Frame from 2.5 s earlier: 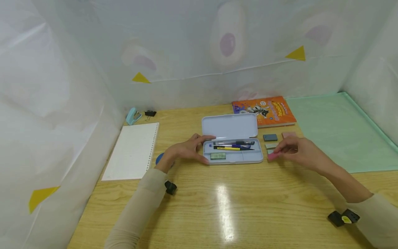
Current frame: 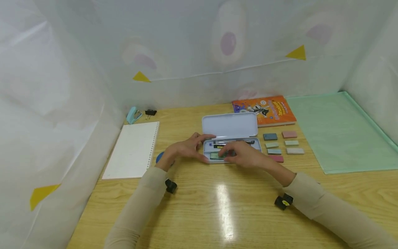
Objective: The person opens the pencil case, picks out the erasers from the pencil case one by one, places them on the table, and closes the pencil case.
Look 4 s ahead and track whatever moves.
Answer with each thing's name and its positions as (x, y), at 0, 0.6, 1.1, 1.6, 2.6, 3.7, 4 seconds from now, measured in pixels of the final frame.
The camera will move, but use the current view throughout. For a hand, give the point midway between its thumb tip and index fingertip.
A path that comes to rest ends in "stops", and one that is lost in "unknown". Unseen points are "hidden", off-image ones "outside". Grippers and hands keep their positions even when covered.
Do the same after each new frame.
green patterned eraser: (218, 156) (217, 157) (218, 157) (241, 148) (294, 154) (298, 159) (298, 159)
right hand: (224, 159) (223, 157) (223, 156) (246, 145) (302, 150) (288, 128) (268, 113)

